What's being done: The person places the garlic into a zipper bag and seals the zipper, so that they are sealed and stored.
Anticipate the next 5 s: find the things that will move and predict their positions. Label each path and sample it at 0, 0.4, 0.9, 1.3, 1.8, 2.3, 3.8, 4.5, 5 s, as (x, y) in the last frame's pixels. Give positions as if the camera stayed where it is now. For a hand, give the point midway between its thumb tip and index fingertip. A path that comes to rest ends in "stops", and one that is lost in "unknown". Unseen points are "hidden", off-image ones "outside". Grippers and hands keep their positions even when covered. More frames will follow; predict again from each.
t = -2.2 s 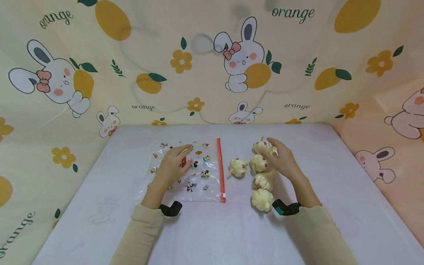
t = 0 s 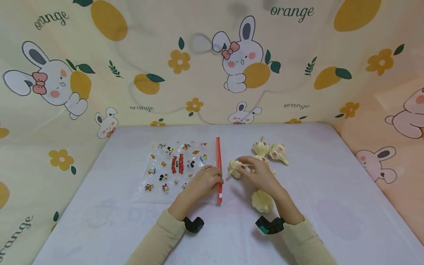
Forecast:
clear cartoon-print bag with red zipper: (180, 170) (178, 169) (175, 167) (177, 167) (176, 168) (178, 168) (184, 161) stops
left hand: (225, 182) (222, 179) (218, 174) (219, 176) (219, 173) (222, 169) (193, 155) stops
right hand: (241, 164) (234, 163) (225, 164) (222, 167) (221, 168) (222, 168) (224, 166) (236, 169) (258, 174)

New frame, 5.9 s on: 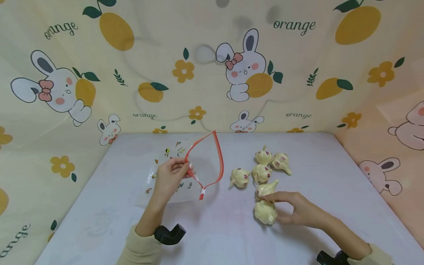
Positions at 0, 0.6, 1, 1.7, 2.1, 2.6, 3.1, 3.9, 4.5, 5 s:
garlic bulb: (266, 212) (264, 212) (263, 212) (258, 203) (250, 192) (239, 181) (230, 174) (219, 169) (200, 175) hidden
right hand: (272, 208) (268, 214) (267, 212) (262, 203) (256, 192) (246, 182) (237, 175) (225, 170) (227, 170) (249, 169)

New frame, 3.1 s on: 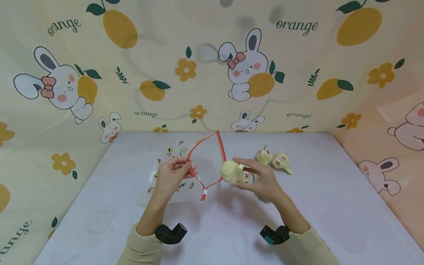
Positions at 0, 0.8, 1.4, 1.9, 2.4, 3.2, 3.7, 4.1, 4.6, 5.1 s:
garlic bulb: (232, 172) (221, 168) (202, 173) hidden hidden hidden hidden hidden hidden hidden
garlic bulb: (269, 189) (269, 189) (269, 189) (269, 189) (269, 189) (269, 189) (270, 189) (270, 187) (266, 179) (257, 169)
right hand: (239, 174) (227, 169) (229, 168) (250, 167) (270, 169) (277, 183) (277, 183) (277, 181) (275, 173) (266, 163)

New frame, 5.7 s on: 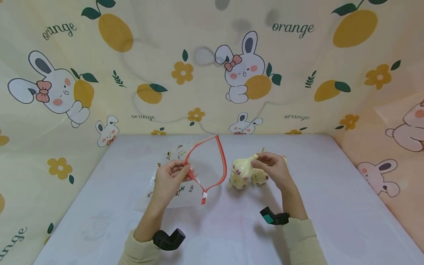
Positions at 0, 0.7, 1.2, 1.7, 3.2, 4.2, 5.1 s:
garlic bulb: (242, 168) (231, 167) (224, 171) (202, 174) (196, 170) stops
garlic bulb: (239, 181) (239, 181) (239, 181) (239, 181) (239, 181) (239, 178) (238, 172)
right hand: (256, 160) (245, 161) (239, 164) (239, 163) (242, 176) (242, 178) (242, 171)

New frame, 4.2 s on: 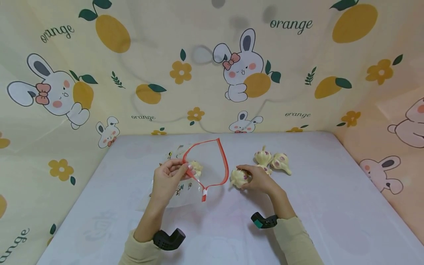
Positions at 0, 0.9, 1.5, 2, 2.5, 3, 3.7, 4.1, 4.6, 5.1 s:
garlic bulb: (239, 177) (238, 171) (239, 165) (241, 162) (239, 161) (235, 162) (229, 164) (223, 167) (211, 173) (198, 174)
right hand: (242, 177) (243, 170) (244, 165) (246, 162) (244, 162) (242, 163) (236, 164) (230, 168) (221, 173) (232, 168)

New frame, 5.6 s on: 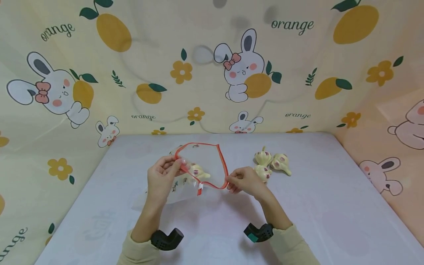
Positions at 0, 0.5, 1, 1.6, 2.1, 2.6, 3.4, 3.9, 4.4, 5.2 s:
clear cartoon-print bag with red zipper: (184, 174) (191, 170) stops
garlic bulb: (262, 174) (262, 174) (262, 174) (262, 174) (262, 174) (262, 174) (260, 174) (261, 173) (257, 169) (250, 161)
right hand: (230, 181) (235, 163) (236, 162) (250, 160) (259, 163) (263, 168) (265, 172) (264, 172) (261, 167) (255, 161)

